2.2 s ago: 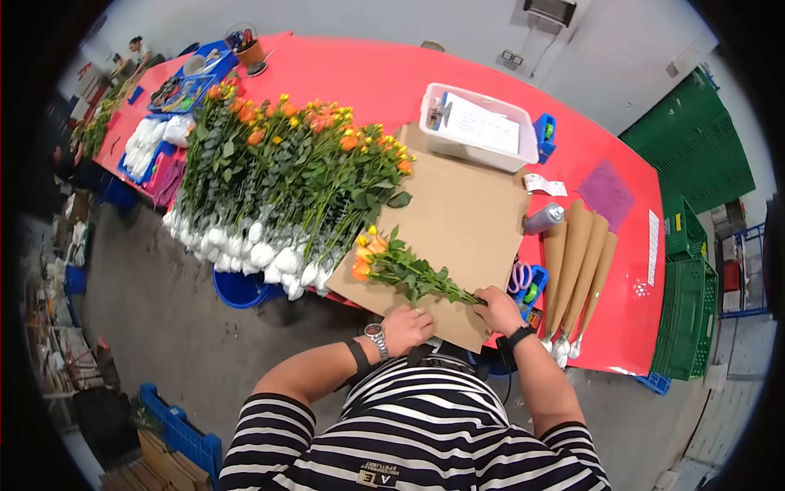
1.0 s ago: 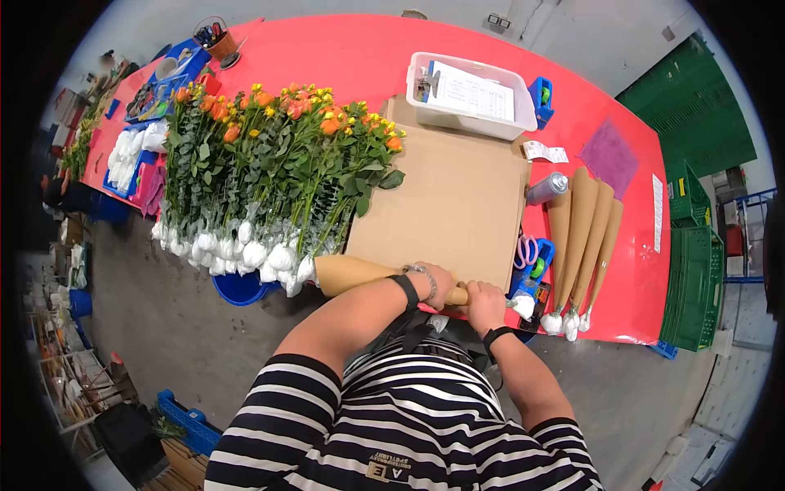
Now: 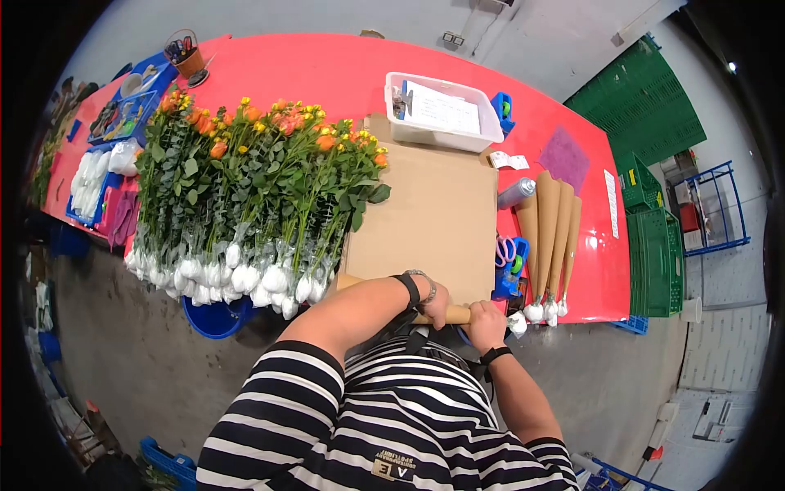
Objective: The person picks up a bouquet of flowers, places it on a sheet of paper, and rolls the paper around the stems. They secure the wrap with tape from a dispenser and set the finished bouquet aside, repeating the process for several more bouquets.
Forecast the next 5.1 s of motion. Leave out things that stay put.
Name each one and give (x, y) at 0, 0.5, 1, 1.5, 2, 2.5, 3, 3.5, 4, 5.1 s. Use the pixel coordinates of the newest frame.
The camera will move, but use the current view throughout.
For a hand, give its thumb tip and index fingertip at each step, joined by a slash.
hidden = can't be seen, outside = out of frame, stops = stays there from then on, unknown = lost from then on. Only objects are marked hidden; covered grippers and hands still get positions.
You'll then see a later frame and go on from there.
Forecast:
orange and yellow rose bouquet: (420, 307) (450, 311) (460, 311) (473, 326) (475, 320) (467, 314) (458, 312) (484, 303) (512, 303) (568, 260)
brown wrapping paper sheet: (399, 302) (430, 306) (443, 302) (462, 325) (465, 318) (454, 306) (453, 315) (486, 304) (515, 304) (572, 253)
left hand: (433, 327)/(431, 317) (462, 334)/(457, 316) (479, 343)/(471, 317) (484, 340)/(470, 320) (482, 338)/(467, 318) (484, 333)/(476, 313) (460, 325)/(443, 310) (487, 316)/(472, 298) (513, 312)/(503, 301) (564, 329)/(574, 315)
right hand: (462, 321)/(471, 311) (479, 327)/(496, 316) (492, 348)/(501, 336) (499, 331)/(509, 324) (494, 327)/(504, 321) (485, 337)/(490, 325) (514, 279)/(521, 276) (491, 309)/(490, 315) (524, 308)/(525, 314) (560, 328)/(561, 322)

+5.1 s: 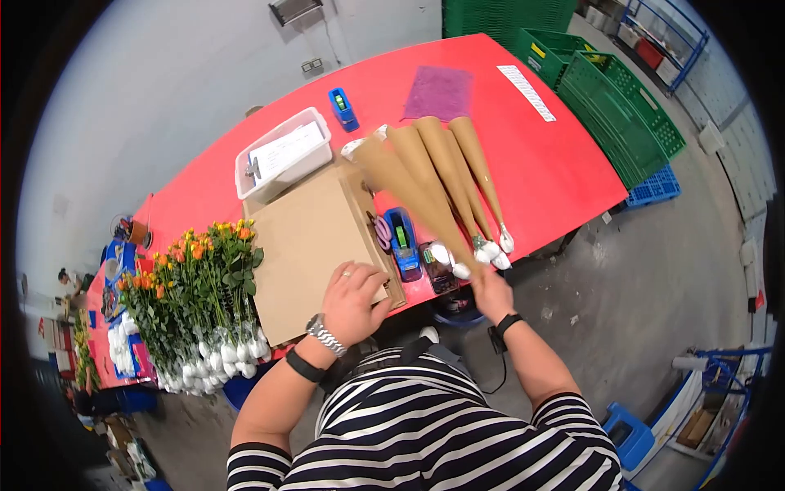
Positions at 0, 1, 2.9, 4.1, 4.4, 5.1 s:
orange and yellow rose bouquet: (420, 203) (470, 161) stops
brown wrapping paper sheet: (411, 194) (469, 156) stops
orange and yellow rose bouquet: (245, 280) (244, 285) (301, 317) (373, 264) (375, 260) (320, 305)
left hand: (389, 298)/(386, 277) (240, 311)/(230, 306) (283, 353)/(289, 333) (319, 318)/(321, 314) (318, 318)/(319, 317) (302, 323)/(296, 320)
right hand: (474, 277)/(478, 268) (449, 316)/(456, 308) (306, 344)/(299, 329) (366, 274)/(360, 258) (374, 270)/(366, 255) (354, 298)/(345, 293)

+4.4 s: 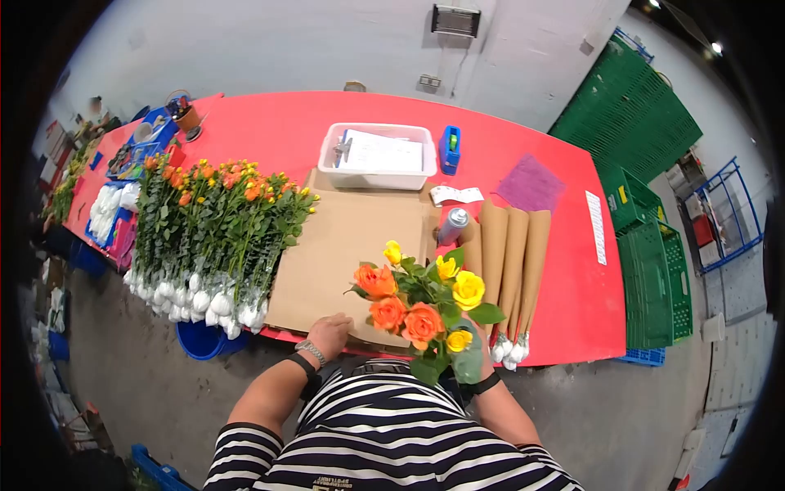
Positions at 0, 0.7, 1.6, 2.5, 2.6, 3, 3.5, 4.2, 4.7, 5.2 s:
orange and yellow rose bouquet: (432, 317) (339, 316) (351, 308) (338, 318) (338, 319) (344, 341) (366, 366) (371, 366) (362, 360) (334, 352)
brown wrapping paper sheet: (353, 255) (348, 268) (354, 291) (319, 308) (318, 308) (338, 342) (353, 362) (345, 357) (335, 351) (311, 347)
left hand: (345, 334)/(345, 333) (331, 333)/(327, 327) (337, 286)/(332, 284) (351, 330)/(358, 321) (348, 334)/(354, 328) (347, 354)/(351, 338) (372, 386)/(364, 369) (384, 385)/(377, 363) (378, 384)/(370, 361) (347, 368)/(342, 350)
right hand: (443, 334)/(442, 318) (386, 333)/(379, 325) (363, 328)/(378, 312) (369, 346)/(381, 338) (372, 346)/(382, 338) (383, 349)/(390, 341) (398, 377)/(410, 366) (403, 381)/(416, 370) (397, 377)/(409, 368) (457, 324)/(462, 322)

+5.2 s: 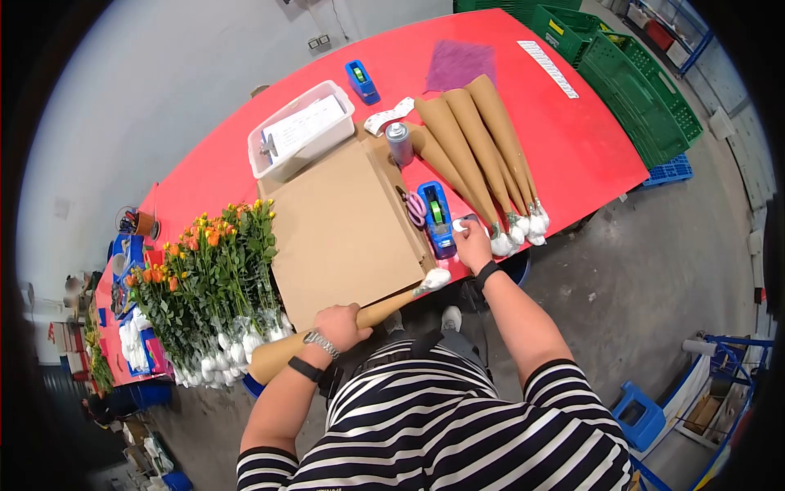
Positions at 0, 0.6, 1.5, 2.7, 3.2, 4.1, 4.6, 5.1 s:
orange and yellow rose bouquet: (503, 137) (503, 137) (503, 137) (503, 137) (550, 124) (547, 135) stops
brown wrapping paper sheet: (500, 133) (500, 133) (500, 133) (500, 133) (549, 119) (545, 131) stops
orange and yellow rose bouquet: (350, 324) (352, 306) (410, 300) (495, 137) (534, 119) (524, 135) stops
brown wrapping paper sheet: (334, 331) (352, 306) (407, 303) (491, 126) (531, 112) (522, 131) stops
left hand: (370, 332)/(356, 318) (365, 315)/(349, 305) (417, 283)/(428, 299) (338, 423)/(334, 425) (347, 415)/(349, 417) (255, 308)/(250, 308) (243, 297)/(240, 297) (238, 287)/(239, 283)
right hand: (453, 229)/(459, 225) (442, 259)/(445, 268) (441, 301)/(444, 292) (511, 192)/(517, 180) (552, 176)/(558, 165) (534, 261)/(539, 248) (485, 324)/(491, 314) (356, 321)/(360, 306)

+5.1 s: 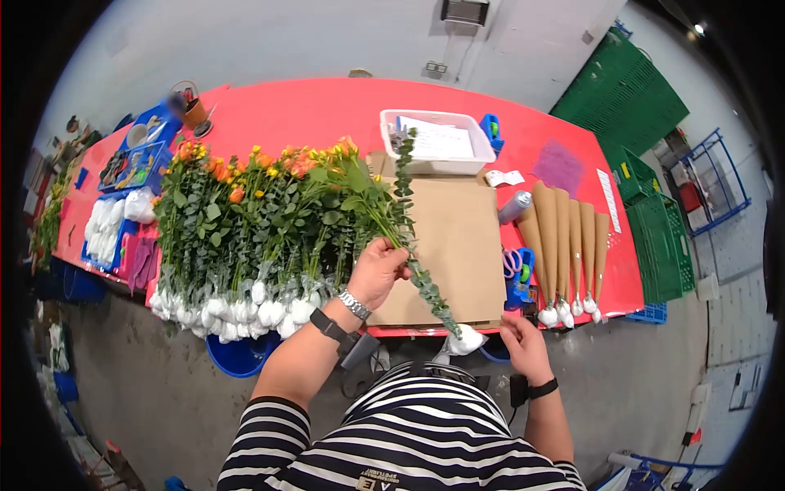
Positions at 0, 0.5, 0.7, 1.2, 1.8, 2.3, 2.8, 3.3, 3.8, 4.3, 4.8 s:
orange and yellow rose bouquet: (390, 239) (466, 277) (492, 316) (540, 314) (419, 293) (430, 301) (444, 295) (430, 291) (435, 305) (453, 309) (465, 313)
brown wrapping paper sheet: (444, 248) (444, 248) (444, 248) (427, 251) (438, 250) (435, 253) (437, 272) (412, 289) (410, 299) (424, 304) (437, 302)
left hand: (406, 252)/(406, 249) (481, 331)/(486, 324) (497, 348)/(505, 334) (454, 326)/(458, 304) (443, 326)/(440, 322) (439, 302)/(431, 297) (434, 277)/(426, 279) (456, 301)/(450, 284) (459, 319)/(461, 299) (471, 323)/(470, 315) (496, 336)/(491, 317)
right hand: (504, 331)/(504, 320) (483, 348)/(490, 326) (496, 354)/(499, 338) (550, 344)/(550, 333) (474, 303)/(469, 299) (476, 310)/(467, 302) (489, 308)/(498, 286) (466, 306)/(478, 291) (478, 323)/(485, 311) (499, 323)/(505, 314) (511, 342)/(518, 333)

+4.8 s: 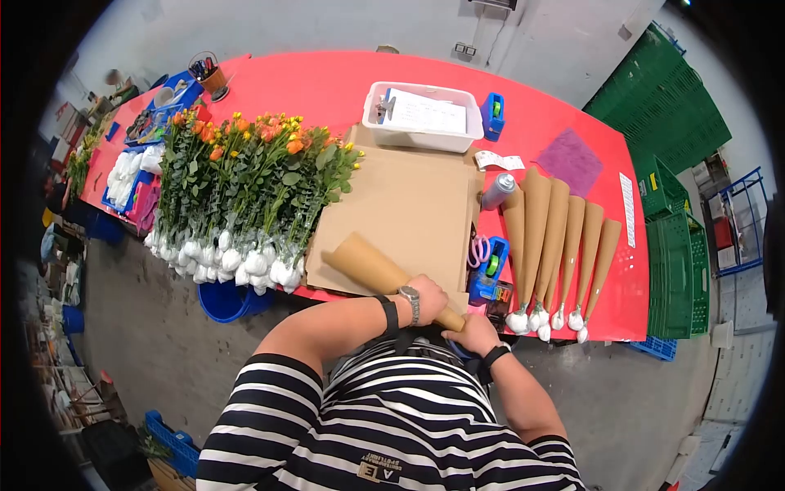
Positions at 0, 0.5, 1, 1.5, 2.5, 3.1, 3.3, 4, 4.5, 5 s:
orange and yellow rose bouquet: (411, 295) (414, 320) (422, 313) (429, 302) (391, 310) (439, 295) (462, 299) (480, 329) (596, 272) (574, 247)
brown wrapping paper sheet: (386, 277) (383, 313) (393, 303) (405, 282) (383, 312) (439, 295) (462, 299) (476, 329) (598, 264) (576, 243)
left hand: (427, 326)/(428, 304) (437, 343)/(431, 322) (439, 342)/(430, 320) (435, 328)/(435, 312) (392, 325)/(381, 307) (439, 308)/(424, 296) (455, 313)/(440, 304) (463, 341)/(456, 318) (439, 333)/(438, 311) (295, 299)/(289, 303)
right hand: (447, 338)/(461, 330) (452, 339)/(465, 330) (458, 334)/(472, 329) (444, 347)/(448, 342) (496, 290)/(501, 288) (483, 302)/(477, 307) (469, 305)/(470, 310) (501, 352)/(516, 338) (572, 317)/(584, 312) (541, 327)/(543, 323)

